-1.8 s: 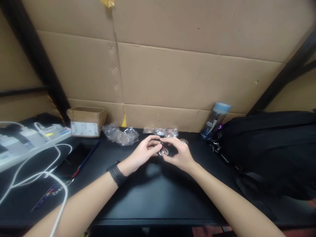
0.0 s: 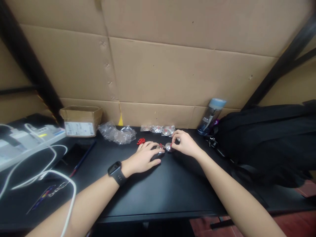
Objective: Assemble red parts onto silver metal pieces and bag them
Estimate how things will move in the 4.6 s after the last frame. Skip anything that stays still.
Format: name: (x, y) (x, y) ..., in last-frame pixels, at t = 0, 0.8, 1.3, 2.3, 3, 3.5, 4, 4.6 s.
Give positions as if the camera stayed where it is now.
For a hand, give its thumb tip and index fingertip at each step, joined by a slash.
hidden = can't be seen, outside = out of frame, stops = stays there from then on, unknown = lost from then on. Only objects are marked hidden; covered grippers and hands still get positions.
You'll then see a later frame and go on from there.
silver metal disc: hidden (181, 139) (181, 139) (180, 134) (161, 138) (160, 142) (160, 143) (158, 143)
small red plastic part: hidden hidden hidden (149, 149) (153, 146) (155, 143) (158, 145) (156, 143)
left hand: (159, 160)/(165, 152) (158, 162)/(164, 152) (143, 145)/(144, 139) (149, 151)/(150, 151) (154, 146)/(155, 147) (158, 144)/(159, 143) stops
right hand: (173, 144)/(173, 145) (182, 137)/(181, 135) (181, 142)/(179, 136) (177, 138)/(176, 132) (164, 146)/(163, 138) (161, 149)/(163, 135) (161, 152)/(162, 137) (160, 153)/(159, 138)

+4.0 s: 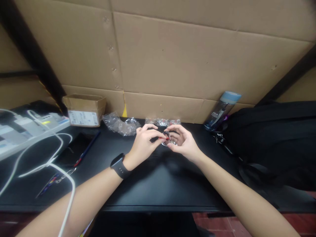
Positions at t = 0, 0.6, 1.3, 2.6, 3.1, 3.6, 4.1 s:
left hand: (164, 139)/(165, 139) (165, 139)/(165, 138) (166, 141)/(165, 139) (165, 140)/(166, 141) (164, 138)/(165, 139) (166, 138)/(167, 138) (166, 135)/(167, 129)
right hand: (168, 146)/(169, 130) (166, 147)/(167, 132) (165, 148)/(168, 130) (166, 139)/(168, 127) (166, 141)/(171, 128) (165, 148)/(171, 129) (165, 146)/(167, 131)

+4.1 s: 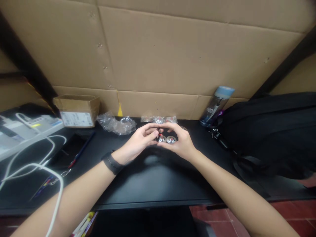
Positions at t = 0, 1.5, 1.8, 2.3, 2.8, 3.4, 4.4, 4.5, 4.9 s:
silver metal disc with red part: (171, 140) (171, 140) (171, 140) (171, 140) (171, 140) (170, 140) (156, 134) (155, 134) (159, 137)
silver metal disc with red part: (162, 139) (162, 139) (162, 139) (162, 139) (162, 139) (162, 142) (155, 133) (155, 133) (158, 136)
silver metal disc: (160, 132) (175, 131) (181, 130) (182, 130) (182, 129) hidden (180, 129) stops
small red plastic part: (160, 134) (177, 131) (184, 128) hidden hidden hidden (184, 127) stops
left hand: (159, 132)/(161, 126) (149, 134)/(153, 132) (150, 135)/(153, 134) (146, 133)/(150, 132) (132, 125)/(136, 121) (161, 143)/(164, 142) (158, 132)/(160, 135) (157, 132)/(159, 134) (156, 136)/(159, 136)
right hand: (159, 143)/(161, 128) (179, 128)/(179, 130) (186, 126)/(186, 127) (186, 124)/(186, 126) (183, 126)/(182, 126) (171, 138)/(170, 139) (160, 136)/(155, 136) (159, 138)/(154, 135) (159, 144)/(154, 136)

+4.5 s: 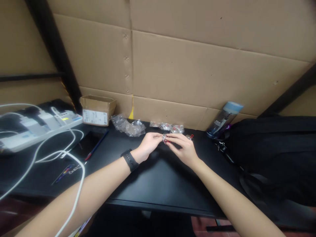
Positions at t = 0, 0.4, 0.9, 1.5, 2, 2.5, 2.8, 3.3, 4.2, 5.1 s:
silver metal disc with red part: (166, 140) (169, 143) (174, 145) (178, 144) stops
silver metal disc with red part: (164, 138) (166, 142) (172, 145) (176, 144) stops
small clear plastic bag: hidden hidden hidden hidden (139, 125) (135, 122) (141, 127) (135, 123) (141, 126) (166, 154)
left hand: (166, 138)/(167, 140) (164, 141)/(167, 142) (145, 133)/(146, 129) (138, 132)/(136, 119) (140, 124)/(137, 109) (136, 121)/(128, 107) (143, 125)/(138, 112) (139, 122)/(132, 105) (144, 120)/(141, 122) (160, 150)/(166, 138)
right hand: (168, 144)/(164, 140) (167, 149)/(164, 142) (172, 150)/(167, 142) (174, 148)/(172, 141) (174, 149)/(172, 141) (174, 148)/(172, 142) (174, 148)/(172, 142) (174, 149)/(172, 142) (174, 148)/(172, 142) (175, 149)/(173, 140)

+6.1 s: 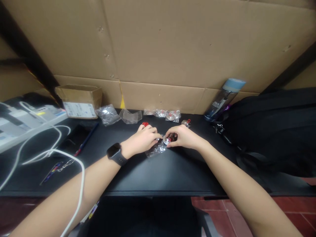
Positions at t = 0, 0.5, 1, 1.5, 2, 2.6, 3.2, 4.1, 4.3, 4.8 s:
silver metal disc with red part: (170, 139) (169, 138) (166, 140) (163, 142) (161, 140) (160, 139) (166, 137) stops
silver metal disc with red part: (167, 140) (167, 140) (164, 140) (161, 142) (160, 141) (159, 140) (164, 137) stops
small clear plastic bag: (157, 149) (156, 148) (157, 146) (155, 150) (154, 148) (158, 143) (164, 135) (162, 134) (162, 134) (163, 137)
left hand: (158, 141)/(162, 139) (160, 139)/(160, 139) (161, 137)/(160, 138) (161, 138)/(161, 136) (160, 136)/(160, 132) (158, 131)/(158, 125) (162, 125)/(159, 119) (160, 132)/(160, 129) (159, 131)/(159, 130) (154, 136)/(164, 132)
right hand: (168, 147)/(166, 140) (166, 145)/(165, 138) (165, 147)/(163, 138) (164, 143)/(163, 136) (167, 145)/(162, 134) (167, 135)/(164, 127) (178, 125)/(175, 118) (168, 131)/(167, 122) (169, 130)/(168, 126) (170, 133)/(167, 135)

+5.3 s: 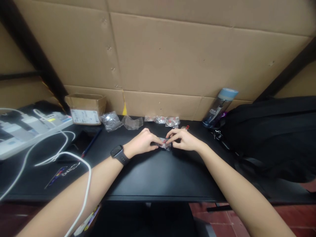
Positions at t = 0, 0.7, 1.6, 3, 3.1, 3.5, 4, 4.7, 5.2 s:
silver metal disc with red part: (164, 144) hidden (163, 141) (168, 121) hidden hidden hidden hidden hidden
silver metal disc with red part: (163, 144) hidden (162, 142) (167, 122) hidden hidden hidden hidden hidden
small clear plastic bag: (164, 144) (163, 141) (162, 142) (168, 121) (168, 121) (170, 122) (173, 122) stops
left hand: (159, 147)/(166, 146) (158, 140)/(167, 141) (162, 140)/(164, 139) (135, 118)/(139, 118) (130, 116)/(135, 115) (137, 128)/(142, 124) (124, 123)/(129, 121) stops
right hand: (173, 143)/(165, 145) (169, 142)/(166, 143) (168, 139)/(163, 137) (169, 118)/(166, 118) (167, 116)/(165, 116) (167, 126)/(163, 126) (162, 137)/(158, 135) (156, 143)/(151, 139) (156, 144)/(152, 140)

